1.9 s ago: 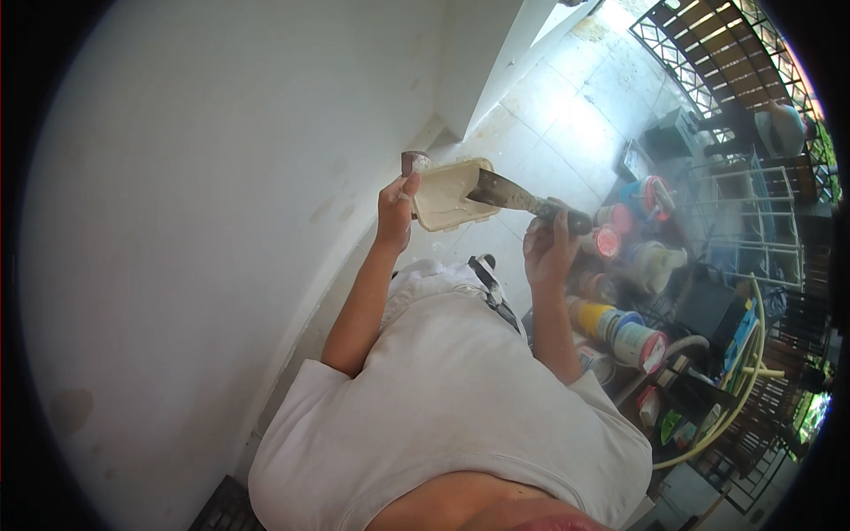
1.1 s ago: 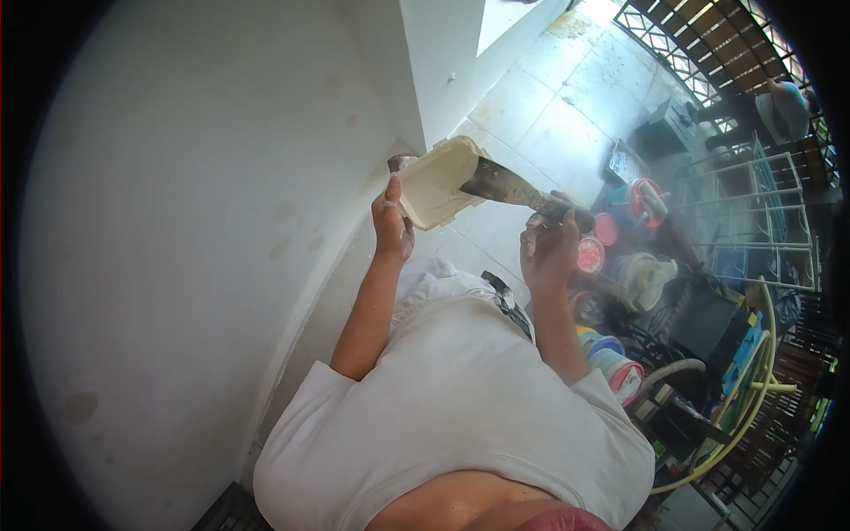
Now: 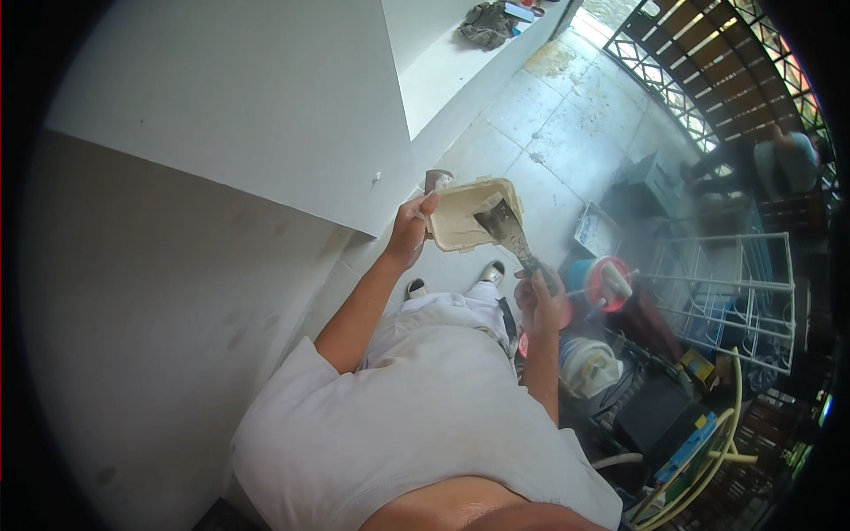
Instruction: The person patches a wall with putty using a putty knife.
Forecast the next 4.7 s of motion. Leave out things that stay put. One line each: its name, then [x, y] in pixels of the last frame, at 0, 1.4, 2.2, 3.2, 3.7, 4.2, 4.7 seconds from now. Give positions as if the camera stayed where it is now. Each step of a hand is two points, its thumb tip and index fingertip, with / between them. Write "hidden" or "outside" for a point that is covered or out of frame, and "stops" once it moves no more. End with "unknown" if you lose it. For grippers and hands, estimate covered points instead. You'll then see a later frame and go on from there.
beige plastic putty container: [473, 215] outside outside outside outside stops
metal putty knife: [514, 240] outside [483, 16] [483, 22] stops
left hand: [432, 193]/[449, 199] outside outside outside outside stops
right hand: [539, 268]/[535, 256] outside [494, 20]/[494, 18] [491, 25]/[493, 26] stops

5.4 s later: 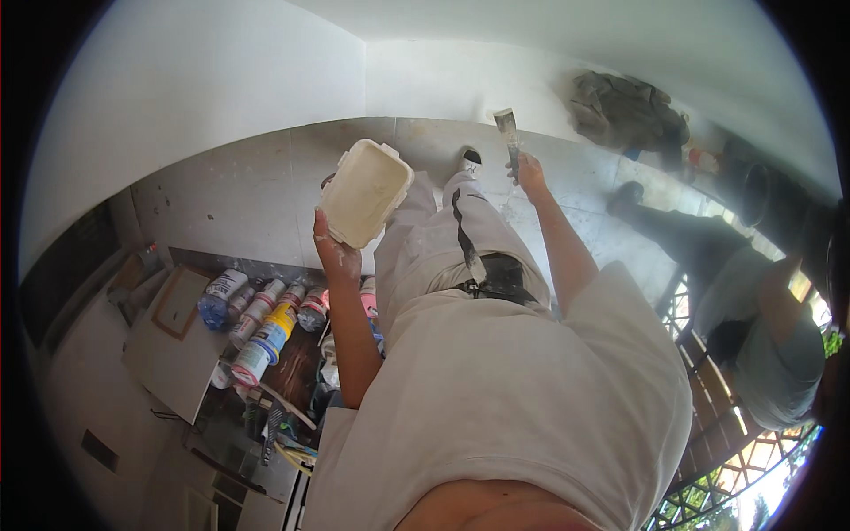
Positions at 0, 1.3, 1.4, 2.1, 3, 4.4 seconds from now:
beige plastic putty container: [365, 194] [376, 475] [376, 476] [380, 409] [408, 287] [414, 306]
metal putty knife: [510, 138] [373, 461] [374, 466] [465, 272] [521, 157] [503, 157]
left hand: [313, 212]/[330, 191] [381, 486]/[380, 471] [384, 487]/[384, 471] [378, 430]/[382, 411] [387, 326]/[386, 304] [397, 341]/[398, 322]
right hand: [518, 152]/[509, 159] [381, 466]/[386, 459] [382, 470]/[387, 463] [486, 298]/[480, 282] [524, 164]/[536, 172] [525, 176]/[517, 157]

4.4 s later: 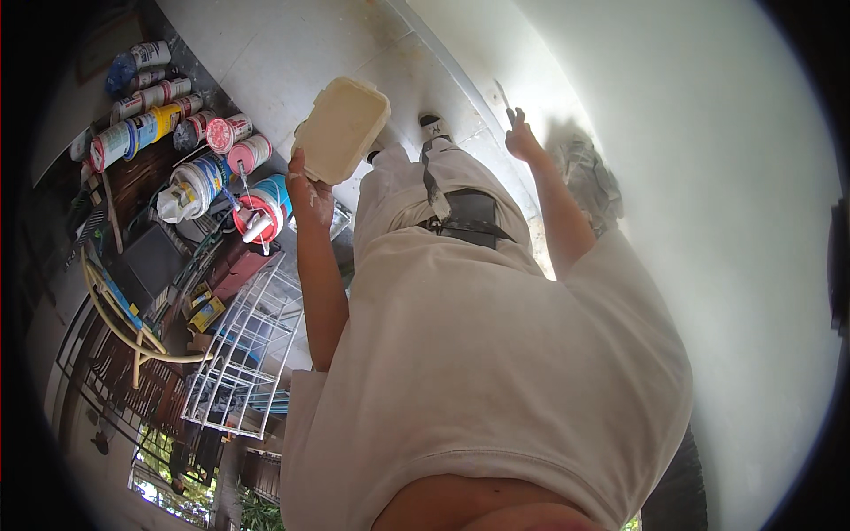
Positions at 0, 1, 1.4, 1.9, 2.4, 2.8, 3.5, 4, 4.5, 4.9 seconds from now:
beige plastic putty container: [341, 130] [412, 141] [412, 141] [402, 136] [392, 130] [385, 126] [219, 335] [183, 363] [143, 337] [103, 278]
metal putty knife: [506, 102] [525, 115] [529, 114] [518, 115] [512, 118] [515, 113] [245, 279] [153, 366] [125, 358] [92, 294]
left hand: [295, 151]/[308, 136] [369, 154]/[377, 142] [367, 154]/[375, 140] [360, 148]/[368, 134] unknown
right hand: [509, 130]/[515, 113] [522, 139]/[534, 134] [523, 140]/[534, 137] [513, 141]/[524, 139] [508, 144]/[519, 141] [510, 142]/[522, 139] [266, 305]/[260, 280] [172, 378]/[174, 371] [137, 369]/[141, 365] [97, 303]/[101, 299]

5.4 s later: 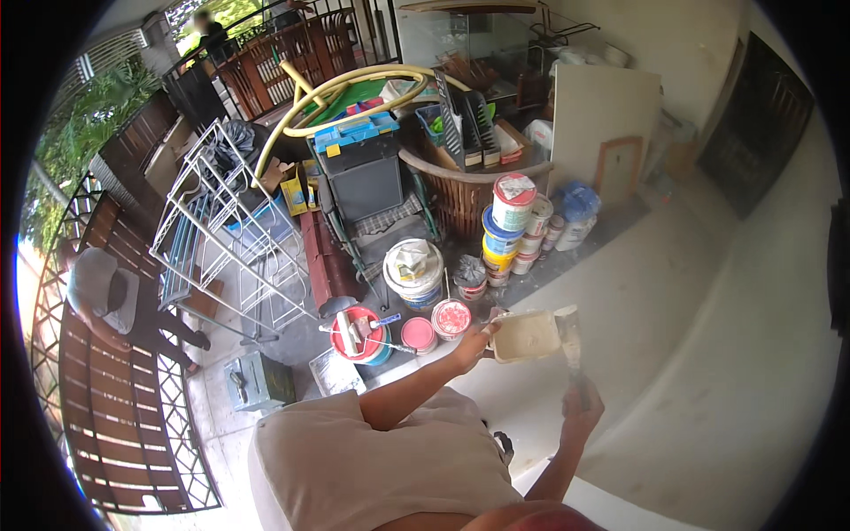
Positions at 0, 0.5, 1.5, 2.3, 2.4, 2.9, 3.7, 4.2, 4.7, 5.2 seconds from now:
beige plastic putty container: [525, 336] [606, 274] [691, 204] [706, 198] [702, 191] [693, 149] [723, 155] [733, 158] [733, 159] [742, 161]
metal putty knife: [572, 349] [643, 266] [710, 196] [725, 190] [722, 185] [708, 142] [737, 148] [744, 154] [744, 153] [751, 156]
left hand: [496, 323]/[505, 328] [590, 252]/[595, 264] [682, 187]/[684, 196] [696, 185]/[698, 193] [694, 179]/[696, 186] [684, 137]/[686, 147] [718, 146]/[717, 153] [728, 149]/[727, 156] [728, 150]/[727, 157] [736, 151]/[737, 156]
right hand: [573, 385]/[570, 390] [657, 289]/[642, 278] [723, 212]/[715, 208] [732, 194]/[731, 194] [724, 187]/[725, 185] [708, 145]/[709, 142] [740, 153]/[738, 149] [746, 157]/[746, 154] [745, 156]/[744, 152] [751, 158]/[751, 156]

